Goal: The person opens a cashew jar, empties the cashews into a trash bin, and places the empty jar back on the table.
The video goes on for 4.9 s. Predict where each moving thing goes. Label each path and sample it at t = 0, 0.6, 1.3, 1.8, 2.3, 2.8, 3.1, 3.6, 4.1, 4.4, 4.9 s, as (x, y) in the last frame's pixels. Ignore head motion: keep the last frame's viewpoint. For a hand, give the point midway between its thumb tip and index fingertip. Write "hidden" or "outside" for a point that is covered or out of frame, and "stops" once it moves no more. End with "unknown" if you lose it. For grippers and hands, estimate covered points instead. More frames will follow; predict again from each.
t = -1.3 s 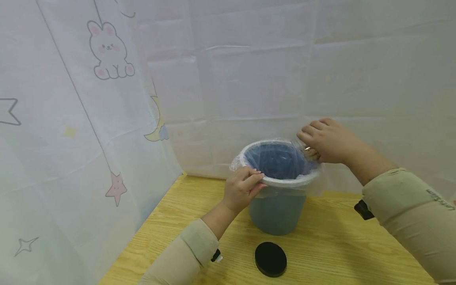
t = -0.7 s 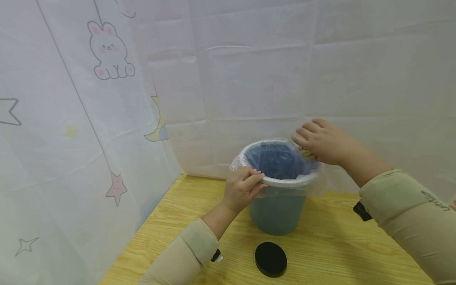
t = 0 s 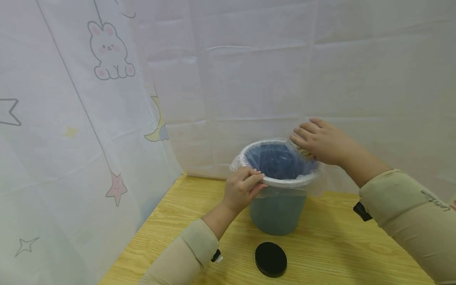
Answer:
clear plastic cashew jar: (304, 149) (303, 148) (303, 147) (303, 148) (302, 148) (304, 149) (304, 149) (307, 148) (309, 147) (310, 144) (314, 142)
right hand: (308, 147) (308, 145) (309, 145) (309, 144) (309, 144) (309, 142) (309, 142) (314, 148) (316, 148) (318, 145) (322, 143)

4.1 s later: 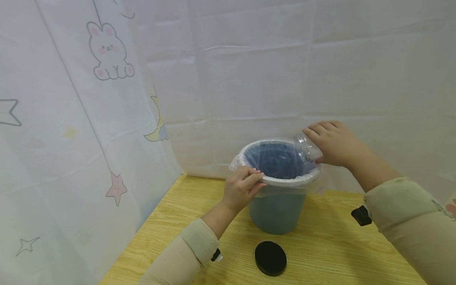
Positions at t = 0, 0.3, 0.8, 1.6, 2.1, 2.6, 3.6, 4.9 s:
clear plastic cashew jar: (309, 146) (309, 143) (313, 141) (321, 139) (328, 138) (335, 143) (341, 158) (340, 185)
right hand: (315, 147) (317, 145) (321, 142) (329, 139) (335, 140) (342, 142) (346, 154) (345, 180)

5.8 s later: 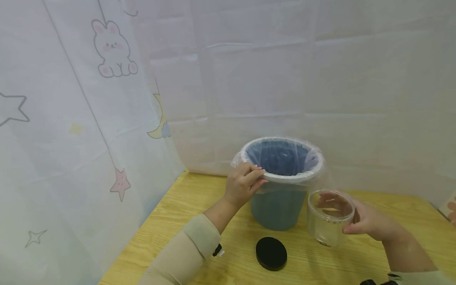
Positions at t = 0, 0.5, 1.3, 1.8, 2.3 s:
clear plastic cashew jar: (330, 217) (324, 228) (318, 239) (316, 244) hidden
right hand: (337, 211) (333, 223) (327, 233) (324, 238) unknown

